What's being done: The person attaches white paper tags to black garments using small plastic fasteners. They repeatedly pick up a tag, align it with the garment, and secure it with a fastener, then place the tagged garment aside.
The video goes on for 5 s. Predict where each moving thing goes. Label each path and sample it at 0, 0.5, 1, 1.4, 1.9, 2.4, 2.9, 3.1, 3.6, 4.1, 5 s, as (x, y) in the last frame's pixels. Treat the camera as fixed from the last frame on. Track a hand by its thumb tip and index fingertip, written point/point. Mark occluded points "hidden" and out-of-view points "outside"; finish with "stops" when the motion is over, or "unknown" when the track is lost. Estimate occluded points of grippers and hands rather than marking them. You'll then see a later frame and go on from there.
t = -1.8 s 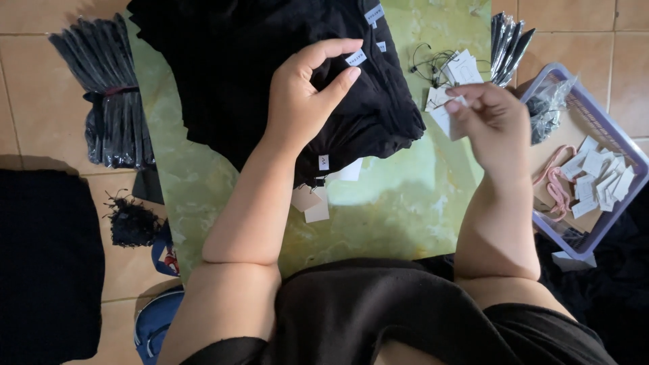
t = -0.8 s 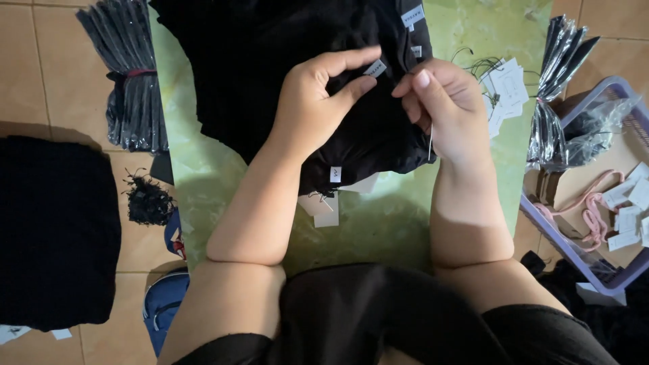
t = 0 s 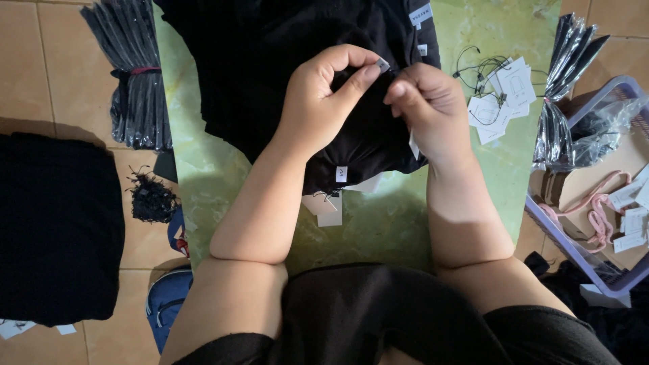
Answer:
left hand: (377, 70)/(380, 64) (392, 89)/(398, 72) (383, 74)/(388, 78) (378, 68)/(387, 66) (380, 68)/(384, 68) (379, 71)/(385, 70) (382, 72)/(388, 71) (386, 78)/(390, 74) (394, 92)/(401, 85) (376, 73)/(384, 69) (381, 76)/(383, 75)
right hand: (393, 84)/(390, 101) (407, 90)/(402, 98) (387, 82)/(391, 76) (405, 78)/(408, 79) (403, 74)/(405, 76) (401, 70)/(401, 74) (404, 69)/(403, 74) (397, 72)/(399, 77) (389, 89)/(394, 83) (396, 76)/(398, 76) (383, 83)/(396, 81)

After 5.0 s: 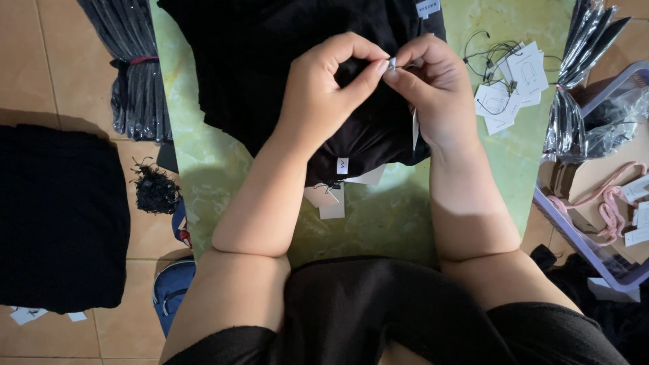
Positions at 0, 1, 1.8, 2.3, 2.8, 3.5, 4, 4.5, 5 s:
white paper tag with black string: (415, 129) (414, 126) (417, 128) (408, 109) (409, 103) (425, 91) (417, 103) (412, 104) (408, 105)
left hand: (383, 63)/(385, 63) (384, 67)/(385, 60) (383, 67)/(379, 70) (377, 58)/(374, 60) (376, 57)/(376, 59) (377, 58)/(374, 60) (370, 52)/(369, 56) (381, 58)/(383, 60) (388, 66)/(390, 67)
right hand: (386, 71)/(399, 69) (390, 64)/(397, 62) (397, 59)/(402, 64) (426, 68)/(411, 44) (397, 117)/(400, 88) (414, 104)/(408, 85) (427, 83)/(427, 93) (418, 64)/(412, 64) (416, 67)/(417, 67)

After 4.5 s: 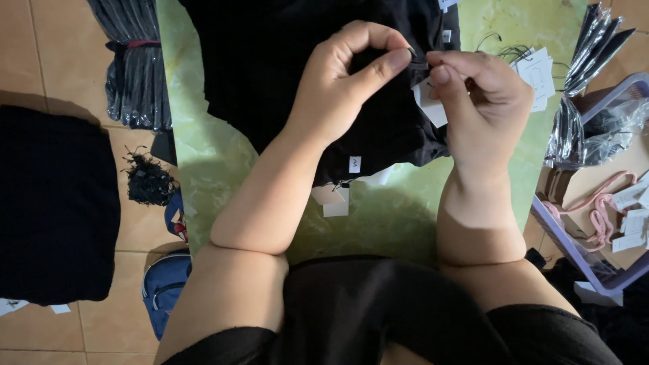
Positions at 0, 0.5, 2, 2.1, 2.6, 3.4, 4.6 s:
white paper tag with black string: (431, 102) (427, 103) (428, 107) (430, 107) (435, 105) (430, 104) (438, 125)
left hand: (405, 54)/(405, 55) (412, 62)/(411, 63) (413, 74)/(409, 76) (413, 80)/(407, 82) (420, 104)/(416, 99) (411, 78)/(417, 85) (408, 94)/(418, 110)
right hand: (438, 62)/(432, 61) (436, 65)/(437, 65) (419, 72)/(427, 73) (422, 74)/(429, 77) (415, 94)/(423, 92) (419, 73)/(421, 82) (422, 86)/(422, 82)

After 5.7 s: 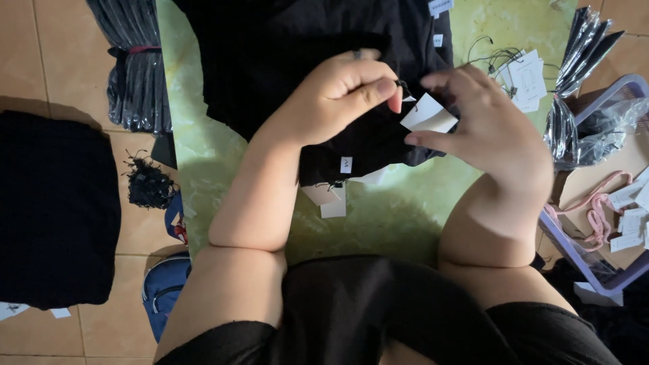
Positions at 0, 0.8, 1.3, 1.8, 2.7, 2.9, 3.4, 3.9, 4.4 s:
white paper tag with black string: (429, 117) (543, 110) (322, 199) stops
white paper tag with black string: (527, 76) (527, 76) (527, 76) (527, 76) (527, 76) (538, 76) (466, 80) (409, 77) (396, 70)
black garment: (311, 82) (321, 91) (312, 117) stops
left hand: (397, 84)/(396, 111) (372, 65)/(393, 32) (303, 196)/(318, 182) (395, 184)/(426, 165) (413, 46)/(435, 35) (412, 46)/(435, 37) (427, 90)/(454, 34) (409, 69)/(416, 49) (384, 51)/(385, 26)
right hand: (410, 140)/(424, 83) (535, 116)/(535, 114) (380, 256)/(371, 248) (613, 95)/(588, 102) (510, 109)/(501, 105) (547, 91)/(531, 97) (504, 50)/(489, 66) (478, 90)/(463, 86) (469, 89)/(454, 81)

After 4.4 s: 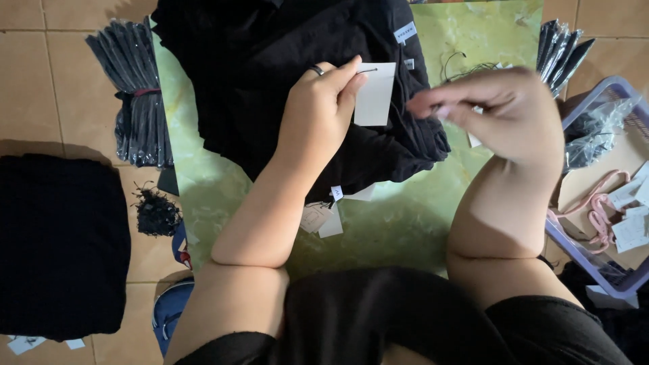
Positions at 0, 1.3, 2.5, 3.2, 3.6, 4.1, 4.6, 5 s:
white paper tag with black string: (374, 94) (421, 121) hidden (409, 101) (409, 101) (409, 100) (412, 74) (412, 85)
left hand: (359, 79)/(358, 57) (358, 90)/(347, 92) (372, 77)/(381, 58) (378, 78)/(381, 73) (378, 79)/(381, 70) (382, 79)/(383, 71) (389, 89)/(397, 82) (390, 99)/(394, 100)
right hand: (437, 110)/(422, 104) (457, 54)/(447, 48) (393, 81)/(391, 82) (400, 77)/(407, 76) (399, 74)/(406, 79) (398, 75)/(404, 79) (401, 89)/(408, 96) (393, 107)/(406, 109)

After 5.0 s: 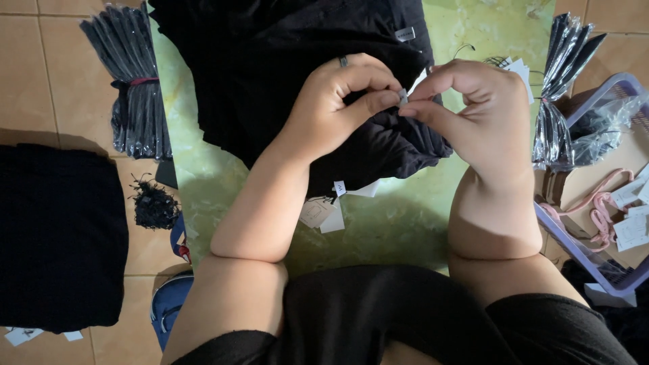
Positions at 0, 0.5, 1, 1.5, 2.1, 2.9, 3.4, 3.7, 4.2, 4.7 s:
white paper tag with black string: (419, 80) (416, 61) (415, 95) (424, 87) (416, 90) (414, 97) (408, 103) stops
left hand: (397, 95)/(401, 95) (395, 99)/(391, 103) (391, 85)/(399, 81) (386, 82)/(393, 78) (383, 72)/(391, 64) (378, 65)/(389, 42) (388, 77)/(386, 65) (391, 78)/(394, 71) (395, 81)/(395, 80) (392, 80)/(394, 78)
right hand: (400, 102)/(413, 105) (393, 96)/(398, 92) (407, 76)/(413, 86) (397, 74)/(408, 84) (398, 77)/(411, 76) (420, 64)/(422, 52) (421, 68)/(421, 64) (415, 68)/(416, 68) stops

